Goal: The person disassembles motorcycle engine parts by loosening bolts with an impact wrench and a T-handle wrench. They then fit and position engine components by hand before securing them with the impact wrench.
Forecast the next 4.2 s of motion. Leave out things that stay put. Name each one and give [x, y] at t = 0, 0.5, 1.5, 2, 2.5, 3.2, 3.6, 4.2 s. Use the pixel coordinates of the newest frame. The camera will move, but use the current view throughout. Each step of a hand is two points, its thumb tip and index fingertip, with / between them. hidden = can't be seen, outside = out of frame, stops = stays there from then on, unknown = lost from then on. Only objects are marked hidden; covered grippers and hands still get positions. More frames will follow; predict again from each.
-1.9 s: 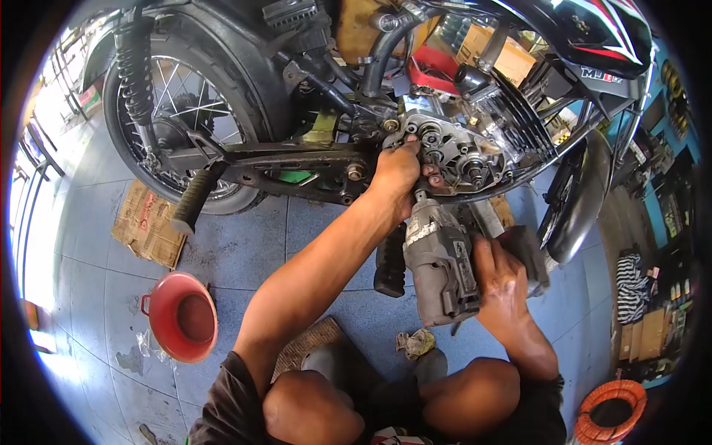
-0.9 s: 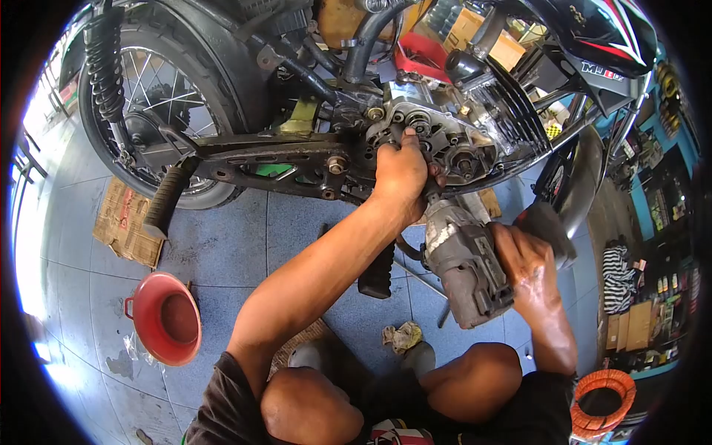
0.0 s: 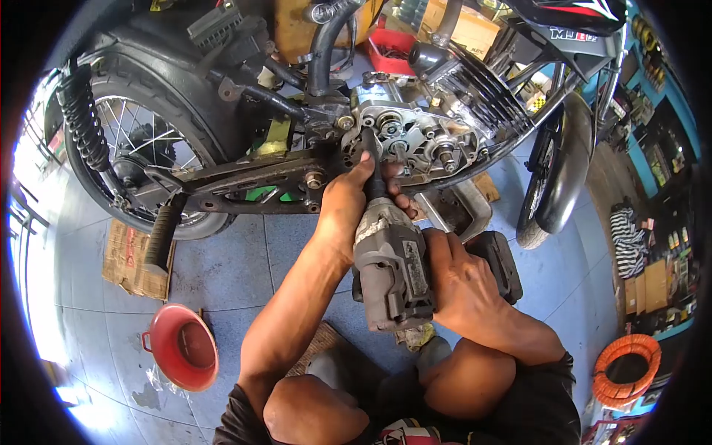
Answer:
grey cordless impact wrench with socket: [392, 265] [394, 263] [394, 266] [391, 264] [399, 265] [441, 316] [454, 346] [432, 322]
left hand: [368, 155]/[399, 168] [369, 153]/[397, 167] [365, 154]/[395, 167] [363, 156]/[390, 168] [371, 157]/[395, 171] [373, 204]/[388, 203] [310, 328]/[304, 329] [372, 327]/[367, 323]
right hand: [412, 276]/[433, 239] [418, 274]/[433, 248] [401, 293]/[430, 252] [399, 290]/[427, 249] [424, 273]/[437, 250] [457, 302]/[456, 271] [460, 334]/[451, 320] [446, 329]/[447, 308]

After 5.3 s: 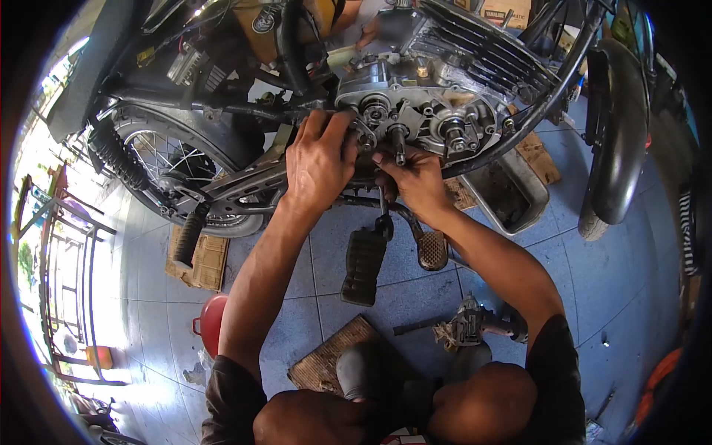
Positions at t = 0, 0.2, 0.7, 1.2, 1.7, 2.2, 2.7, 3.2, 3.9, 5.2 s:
left hand: [348, 138]/[346, 119] [352, 139]/[350, 124] [357, 142]/[344, 136] [365, 148]/[346, 135] [362, 134]/[347, 128] [358, 133]/[347, 126] [350, 143]/[346, 130] [352, 146]/[349, 131] [351, 145]/[332, 136] [351, 140]/[347, 122]

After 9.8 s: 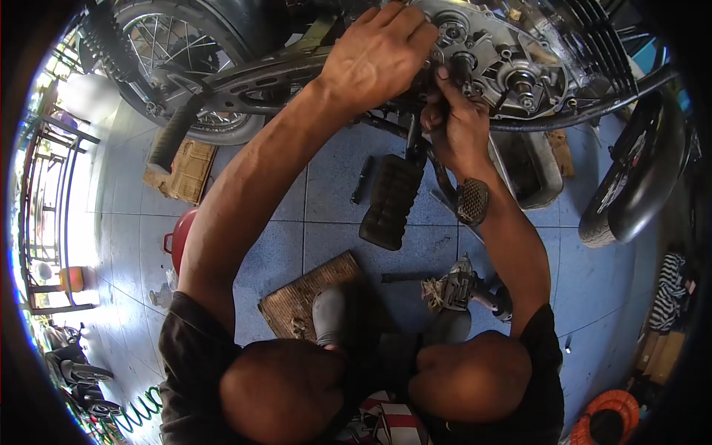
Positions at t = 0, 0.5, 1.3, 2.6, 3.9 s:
left hand: [426, 48]/[432, 31] [422, 47]/[421, 33] [427, 46]/[415, 32] [423, 77]/[422, 55] [387, 307]/[401, 285]
right hand: [442, 71]/[436, 68] [442, 72]/[436, 71] [448, 67]/[438, 71] [454, 96]/[462, 72] [421, 300]/[430, 294]

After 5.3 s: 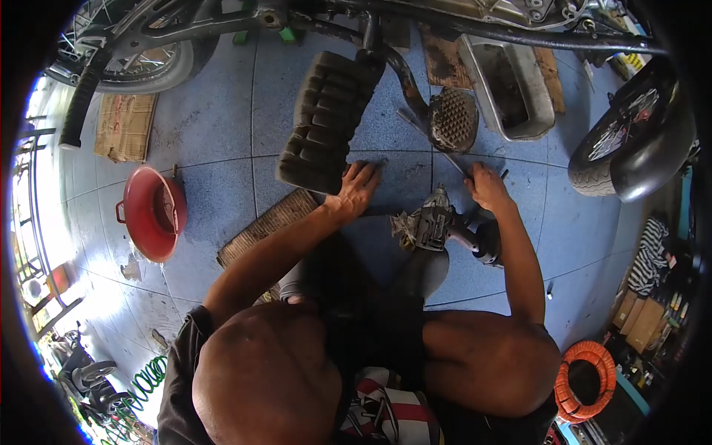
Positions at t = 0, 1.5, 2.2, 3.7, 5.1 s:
metal T-handle wrench: [456, 165] [551, 165] [436, 161] [428, 153] [428, 157]
small metal lever with ring end: [378, 166] [388, 149] [395, 144] [386, 144] [386, 146]
left hand: [372, 186]/[379, 169] [373, 160]/[382, 146] [375, 159]/[381, 146] [379, 151]/[378, 146] [378, 152]/[378, 149]
right hand: [468, 179]/[474, 170] [556, 166]/[543, 151] [433, 164]/[439, 162] [427, 162]/[435, 159] [425, 166]/[432, 164]

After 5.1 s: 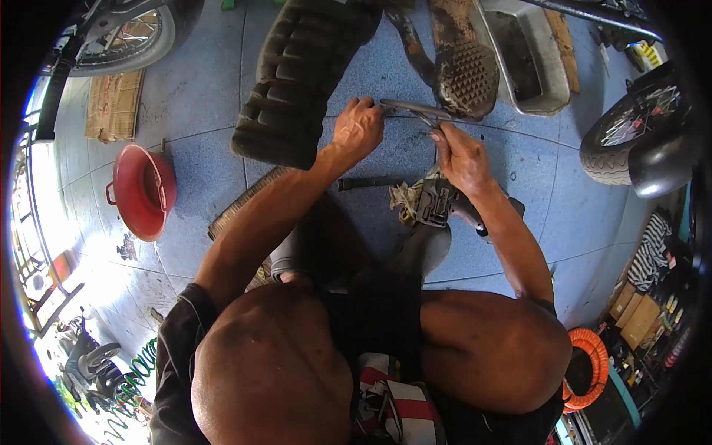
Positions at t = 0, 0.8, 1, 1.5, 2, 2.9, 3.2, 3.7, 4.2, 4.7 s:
metal T-handle wrench: [434, 126] [433, 126] [433, 126] [437, 122] [434, 122] [527, 151] [501, 130] stops
small metal lever with ring end: [387, 112] [391, 110] [390, 110] [390, 109] [389, 110] [371, 126] [419, 149] [446, 168] [498, 198] [490, 206]
left hand: [379, 119]/[379, 115] [380, 118]/[379, 116] [379, 119]/[381, 113] [378, 120]/[380, 114] [378, 119]/[378, 117] [372, 132]/[369, 121] [398, 154]/[405, 154] [407, 185]/[423, 184] [455, 221]/[467, 183] [477, 208]/[485, 200]
right hand: [431, 136]/[438, 134] [431, 133]/[441, 133] [432, 135]/[442, 135] [432, 132]/[440, 132] [431, 134]/[442, 135] [450, 106]/[458, 104] [444, 109]/[452, 106] [439, 180]/[444, 168] [500, 198]/[501, 198] [494, 230]/[497, 215]

